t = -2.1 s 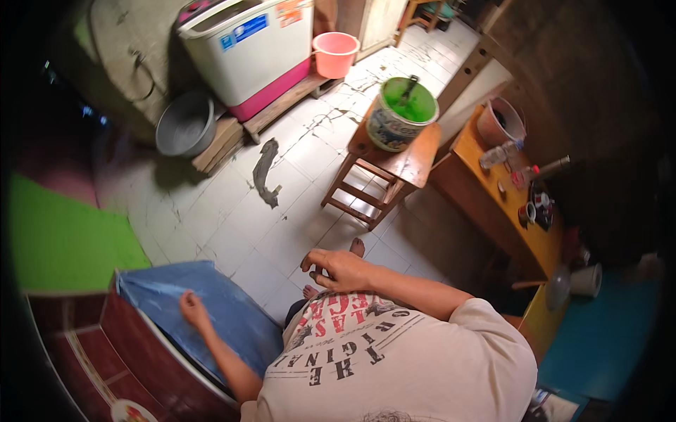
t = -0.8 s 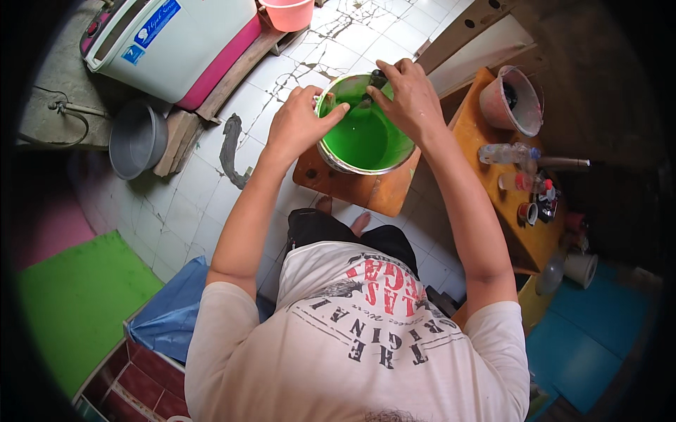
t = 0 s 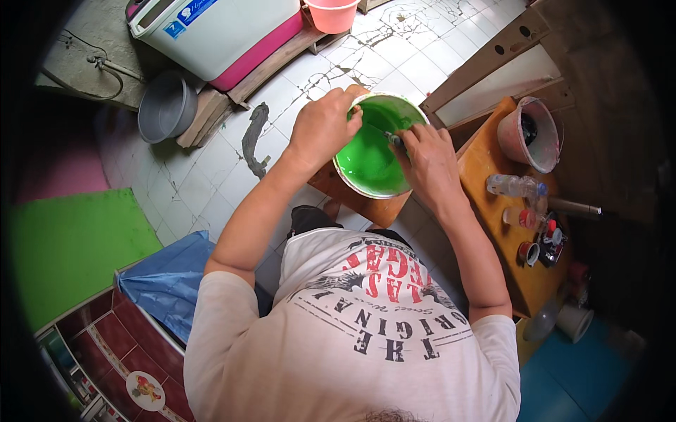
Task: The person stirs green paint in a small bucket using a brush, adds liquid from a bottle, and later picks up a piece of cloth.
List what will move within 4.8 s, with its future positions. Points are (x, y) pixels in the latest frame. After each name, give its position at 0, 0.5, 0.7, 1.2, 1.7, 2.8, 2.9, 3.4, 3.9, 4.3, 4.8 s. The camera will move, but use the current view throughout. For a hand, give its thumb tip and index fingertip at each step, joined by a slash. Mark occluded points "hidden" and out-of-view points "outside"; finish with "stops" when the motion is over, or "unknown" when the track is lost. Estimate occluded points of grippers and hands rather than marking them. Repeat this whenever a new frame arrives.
white bucket of green paint: (380, 145) (387, 160) (397, 164) (410, 173) (410, 173) (414, 177) (415, 178) (418, 181) (414, 180) (414, 174) (415, 173)
dark-handled paint scraper: (393, 139) (401, 156) (381, 172) (393, 170) (408, 177) (381, 191) (385, 198) (378, 186) (415, 167) (408, 170) (400, 155)
left hand: (360, 113)/(350, 106) (360, 126)/(358, 111) (357, 127)/(354, 112) (361, 130)/(359, 114) stops
right hand: (398, 148)/(402, 138) (402, 170)/(403, 150) (389, 185)/(387, 165) (400, 186)/(394, 167) (410, 190)/(413, 172) (385, 205)/(386, 185) (388, 207)/(389, 191) (384, 197)/(385, 180) (415, 178)/(417, 162) (415, 183)/(413, 164) (404, 175)/(402, 157)

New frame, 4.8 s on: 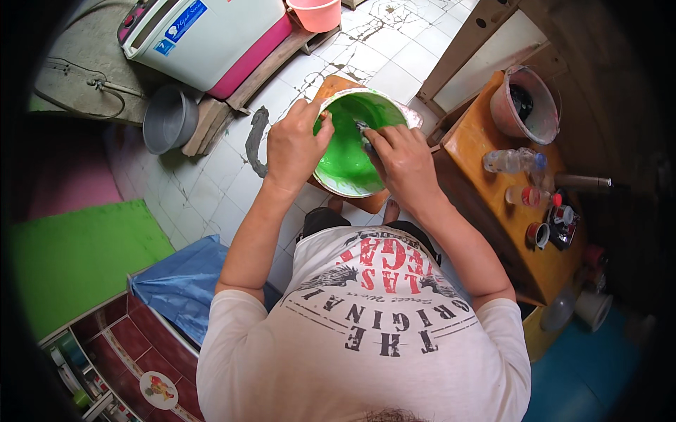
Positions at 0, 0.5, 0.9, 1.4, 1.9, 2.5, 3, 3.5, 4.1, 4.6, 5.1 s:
white bucket of green paint: (359, 142) (359, 142) (360, 142) (365, 143) (368, 148) (371, 149) (371, 149) (364, 150) (361, 148) stops
dark-handled paint scraper: (363, 133) (351, 143) (364, 158) (372, 167) (383, 160) (367, 175) (391, 138) (378, 162) (362, 183) (384, 156) (350, 158)
left hand: (327, 117)/(324, 104) (326, 116)/(324, 103) (326, 116)/(323, 104) (334, 118)/(331, 103) (339, 121)/(337, 104) (339, 124)/(338, 108) (339, 124)/(337, 108) (331, 125)/(329, 112) (332, 119)/(327, 106) (330, 118)/(325, 104) (325, 114)/(320, 102)
right hand: (376, 155)/(371, 136) (368, 170)/(357, 152) (383, 182)/(371, 166) (379, 179)/(380, 162) (386, 170)/(390, 157) (380, 188)/(379, 175) (406, 158)/(403, 147) (388, 177)/(389, 170) (376, 190)/(374, 180) (397, 162)/(399, 157) (370, 175)/(367, 168)

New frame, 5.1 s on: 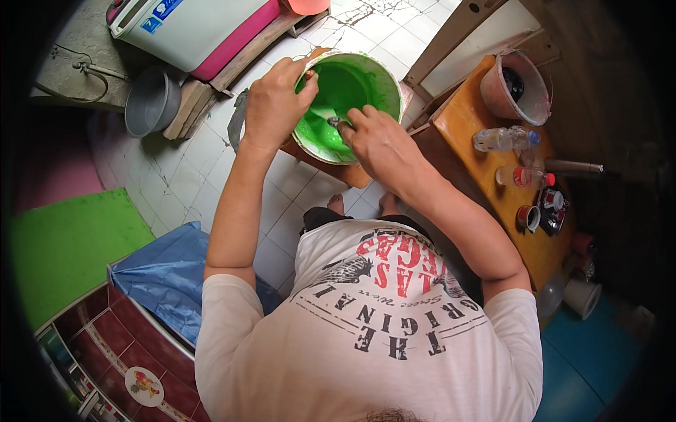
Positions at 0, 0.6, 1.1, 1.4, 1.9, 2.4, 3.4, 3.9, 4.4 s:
dark-handled paint scraper: (337, 123) (345, 122) (352, 115) (359, 124) (369, 122) (373, 117) (379, 123) (361, 137) (378, 127)
left hand: (312, 77)/(308, 65) (315, 77)/(311, 64) (317, 75)/(315, 63) (318, 76)/(316, 64) (322, 76)/(320, 64) (326, 74)/(321, 66) (326, 77)/(323, 64) stops
right hand: (359, 142)/(356, 135) (365, 143)/(361, 138) (370, 139)/(369, 132) (380, 142)/(375, 134) (392, 136)/(385, 128) (387, 127)/(385, 121) (387, 135)/(394, 132) (368, 142)/(379, 143) (384, 135)/(393, 131)

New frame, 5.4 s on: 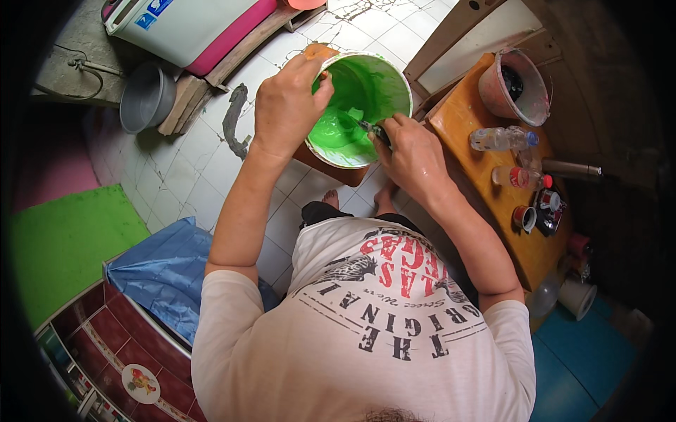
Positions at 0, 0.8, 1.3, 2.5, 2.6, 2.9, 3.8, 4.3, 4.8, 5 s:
dark-handled paint scraper: (371, 129) (365, 135) (362, 131) (354, 138) (356, 137) (383, 119) (344, 142) (379, 119) (366, 104) (365, 133)
right hand: (375, 139)/(385, 136) (372, 141)/(383, 138) (372, 139)/(385, 136) (359, 145)/(369, 141) (364, 144)/(375, 141) (390, 128)/(401, 126) (355, 154)/(363, 149) (381, 129)/(391, 125) (386, 127)/(381, 114) (389, 151)/(381, 138)

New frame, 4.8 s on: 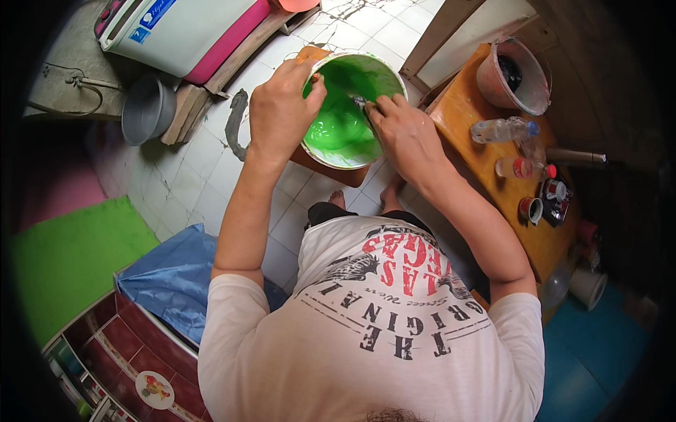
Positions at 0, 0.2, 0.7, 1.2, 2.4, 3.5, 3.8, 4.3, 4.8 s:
dark-handled paint scraper: (361, 104) (361, 134) (354, 129) (361, 114) (347, 143) (330, 140) (323, 120) (361, 126) (344, 116)
left hand: (318, 79)/(313, 67) (317, 79)/(311, 67) (318, 79)/(315, 65) (320, 81)/(316, 69) (314, 85)/(312, 68) (302, 84)/(294, 69) (301, 84)/(294, 69) (304, 84)/(297, 69) (311, 81)/(309, 67)
right hand: (382, 126)/(376, 114) (387, 150)/(378, 138) (380, 147)/(372, 136) (384, 136)/(376, 122) (352, 151)/(367, 151) (339, 145)/(348, 139) (328, 129)/(341, 127) (368, 132)/(380, 131) (367, 142)/(362, 130)

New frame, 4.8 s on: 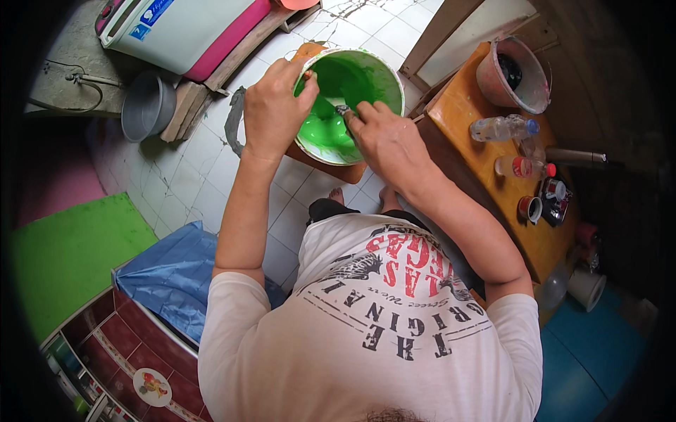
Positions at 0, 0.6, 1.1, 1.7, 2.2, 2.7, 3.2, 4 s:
white bucket of green paint: (348, 107) (348, 106) (341, 100) (326, 91) (346, 107) (354, 109) stops
dark-handled paint scraper: (343, 112) (327, 125) (367, 118) (365, 87) (373, 108) (343, 138) (379, 114) (362, 136)
left hand: (311, 76)/(308, 62) (310, 75)/(307, 61) (301, 71)/(295, 63) (285, 70)/(277, 67) (311, 82)/(304, 76) (318, 83)/(313, 69) stops
right hand: (366, 137)/(361, 125) (357, 148)/(344, 135) (375, 127)/(383, 121) (379, 87)/(387, 83) (376, 117)/(390, 113) (353, 146)/(363, 139) (386, 122)/(397, 119) (374, 145)/(379, 137)

